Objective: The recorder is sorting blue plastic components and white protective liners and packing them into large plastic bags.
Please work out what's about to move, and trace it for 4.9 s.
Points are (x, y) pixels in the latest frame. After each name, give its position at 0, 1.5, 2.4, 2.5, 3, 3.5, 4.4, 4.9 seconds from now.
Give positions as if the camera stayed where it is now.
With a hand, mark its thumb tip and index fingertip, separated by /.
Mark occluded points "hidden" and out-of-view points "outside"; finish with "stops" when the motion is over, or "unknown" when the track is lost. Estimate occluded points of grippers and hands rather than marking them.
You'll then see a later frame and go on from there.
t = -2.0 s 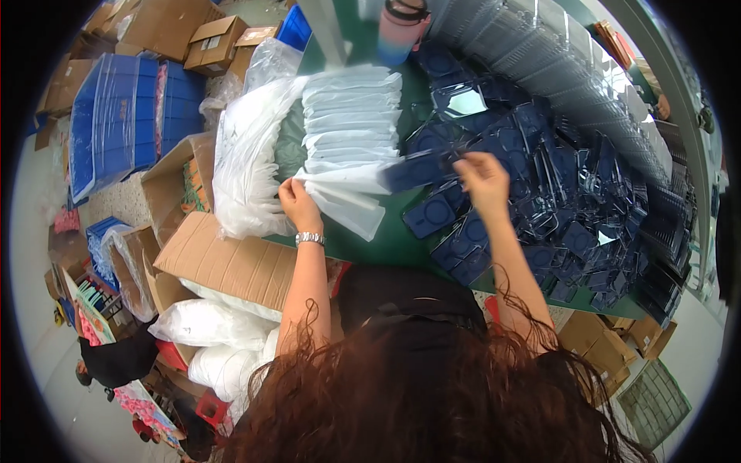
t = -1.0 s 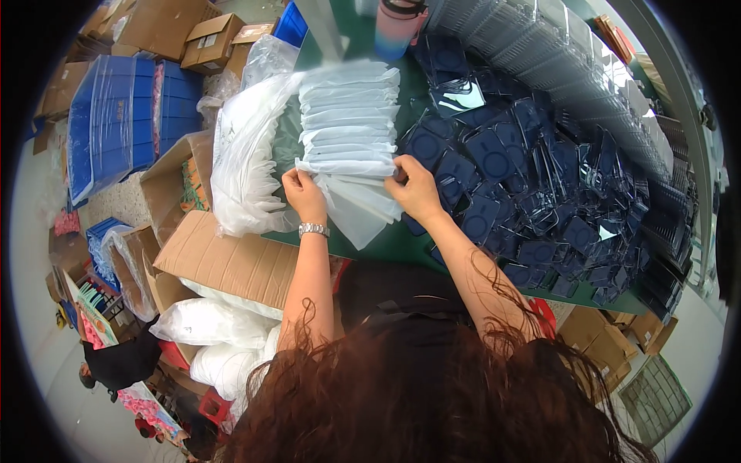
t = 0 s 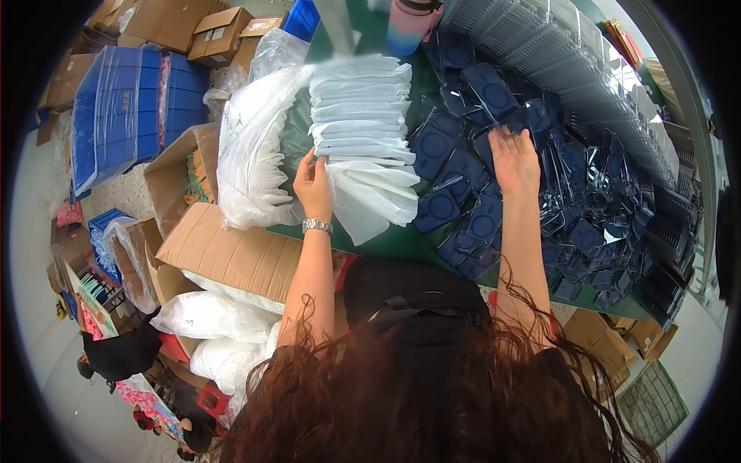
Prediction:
blue phone case: (491, 90) (502, 60) stops
blue phone case: hidden (362, 143) (448, 125) (480, 89) hidden hidden hidden hidden
left hand: (323, 158)/(319, 148) (320, 153)/(317, 143) (303, 147)/(311, 146) (306, 146)/(313, 145) (317, 149)/(313, 140) (311, 148)/(312, 145) (319, 141)/(314, 133) (307, 141)/(307, 140)
right hand: (526, 133)/(512, 130) (409, 149)/(410, 142) (488, 150)/(490, 142) (503, 137)/(501, 132) (400, 148)/(404, 137) (395, 157)/(402, 146) (411, 142)/(408, 134) (412, 156)/(415, 144)

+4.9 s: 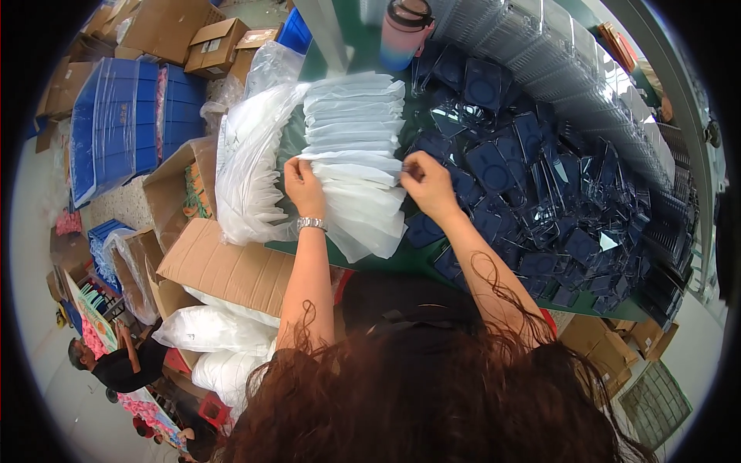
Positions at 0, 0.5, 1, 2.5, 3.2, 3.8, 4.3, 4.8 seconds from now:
blue phone case: hidden hidden hidden (409, 152) (482, 121) hidden hidden hidden
blue phone case: hidden hidden hidden hidden (352, 136) (426, 152) (512, 128) hidden
left hand: (302, 160)/(302, 159) (301, 156)/(300, 147) (306, 157)/(306, 154) (293, 151)/(294, 148) (308, 143)/(305, 134) (287, 142)/(291, 142) (303, 132)/(303, 125) (304, 137)/(302, 130)
right hand: (405, 173)/(408, 161) (483, 154)/(474, 152) (390, 159)/(396, 145) (447, 155)/(451, 142) (394, 144)/(394, 132) (453, 157)/(458, 143) (453, 123)/(452, 114) (388, 148)/(385, 135)

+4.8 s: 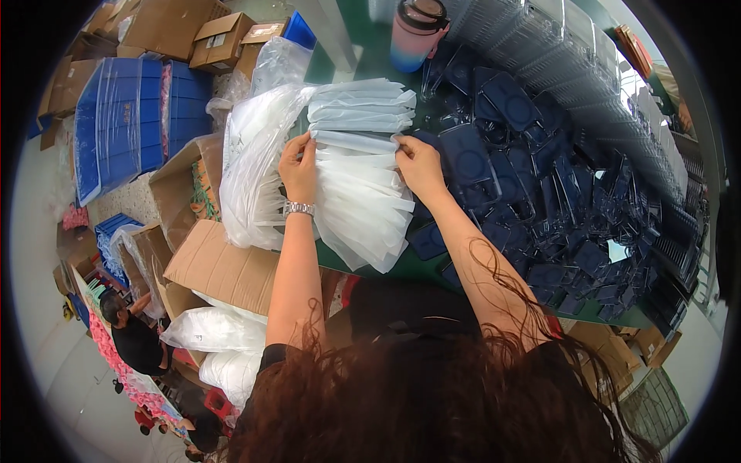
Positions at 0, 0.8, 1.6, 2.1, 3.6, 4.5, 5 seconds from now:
blue phone case: (357, 142) (534, 164) (503, 175) hidden hidden hidden hidden
blue phone case: hidden hidden (356, 135) (512, 161) hidden hidden hidden
left hand: (311, 141)/(309, 133) (306, 134)/(309, 133) (307, 127)/(308, 125) (298, 123)/(305, 120) (305, 113)/(309, 111) stops
right hand: (398, 153)/(395, 140) (566, 186)/(573, 176) (396, 151)/(399, 140) (553, 171)/(559, 157) (586, 185)/(594, 174) (390, 142)/(392, 128) (408, 155)/(412, 142)

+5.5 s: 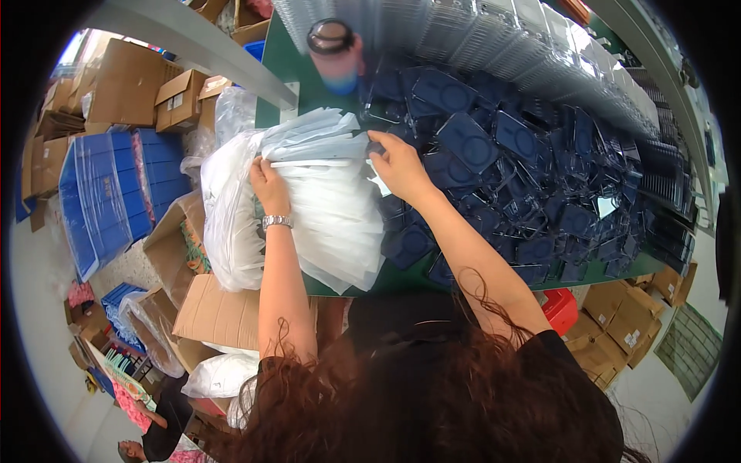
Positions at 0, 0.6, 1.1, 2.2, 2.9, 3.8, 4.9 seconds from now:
blue phone case: (322, 150) (421, 139) hidden hidden hidden hidden hidden
left hand: (262, 160)/(265, 157) (255, 157)/(263, 153) (272, 153)/(264, 143) (264, 148)/(262, 141) (263, 153)/(262, 147) (251, 159)/(256, 158) (260, 146)/(263, 145)
right hand: (373, 156)/(371, 136) (475, 157)/(477, 141) (422, 124)/(420, 113) (567, 158)/(573, 148) (341, 150)/(337, 139) (348, 145)/(342, 127) (386, 119)/(383, 104)

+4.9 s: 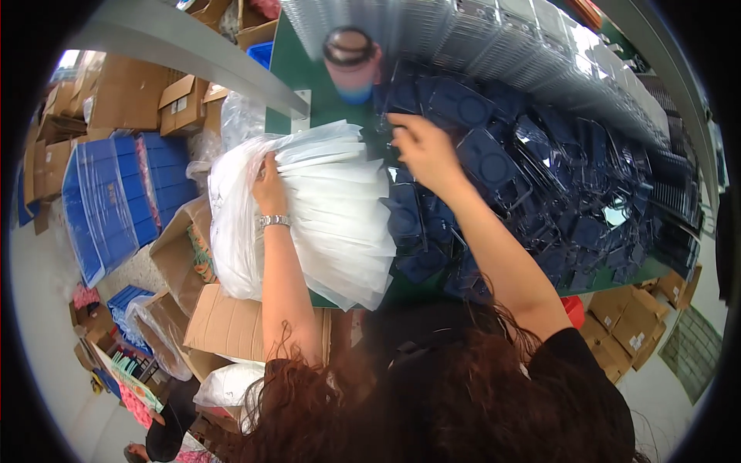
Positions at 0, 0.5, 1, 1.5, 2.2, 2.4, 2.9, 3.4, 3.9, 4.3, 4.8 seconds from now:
bunch of white protective sleeves: (338, 218) (338, 218) (338, 218) (326, 235) (297, 230) (300, 227) (300, 228) (278, 284) (256, 332) (252, 355) (252, 355)
large clear bag of white sleeves: (236, 218) (236, 218) (236, 218) (236, 218) (236, 218) (236, 218) (236, 218) (256, 261) (245, 233) (253, 240) (256, 239)
blue phone case: hidden (346, 164) (560, 163) hidden hidden hidden hidden hidden hidden hidden hidden
left hand: (268, 158)/(271, 157) (265, 169)/(263, 160) (304, 246)/(280, 232) (345, 286)/(334, 282) (371, 234)/(338, 231) (348, 257)/(328, 244) (317, 258)/(294, 243) (348, 284)/(343, 269) (352, 278)/(345, 261) (359, 276)/(351, 258) (355, 282)/(339, 266)
right hand: (400, 134)/(396, 117) (363, 169)/(365, 155) (590, 194)/(598, 180) (312, 160)/(304, 116) (333, 245)/(290, 178) (333, 232)/(286, 174) (326, 216)/(286, 155) (277, 240)/(268, 206) (289, 271)/(267, 225) (285, 289)/(265, 240) (259, 263)/(240, 218)

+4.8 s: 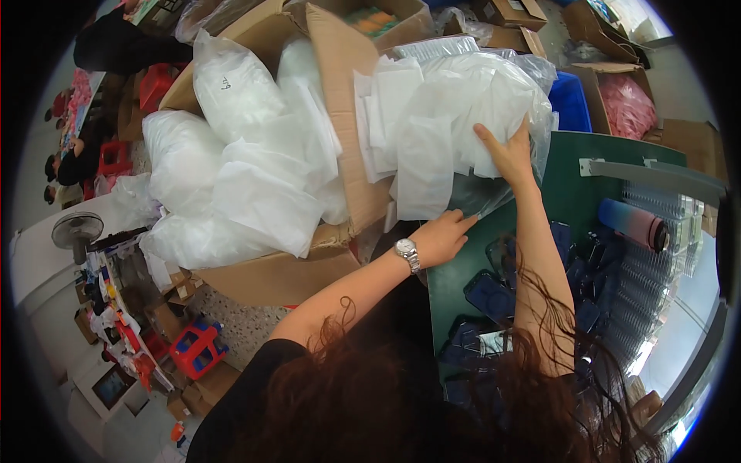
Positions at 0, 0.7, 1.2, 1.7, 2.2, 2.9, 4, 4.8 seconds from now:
large clear bag of white sleeves: (486, 116) (507, 121) (519, 139) stops
single white protective sleeve: hidden hidden hidden hidden hidden hidden (416, 200) (449, 233)
left hand: (462, 237)/(477, 217) (457, 266)/(462, 252) (376, 314)/(375, 307) (324, 291)/(317, 271) (321, 288)/(312, 274) (324, 290)/(310, 274) (366, 292)/(378, 282) (424, 57)/(402, 46)
right hand: (480, 126)/(517, 103) (547, 169)/(561, 164) (396, 294)/(398, 288) (384, 263)/(387, 260) (396, 220)/(404, 214) (393, 214)/(400, 212) (423, 213)/(436, 211) (450, 240)/(456, 217)

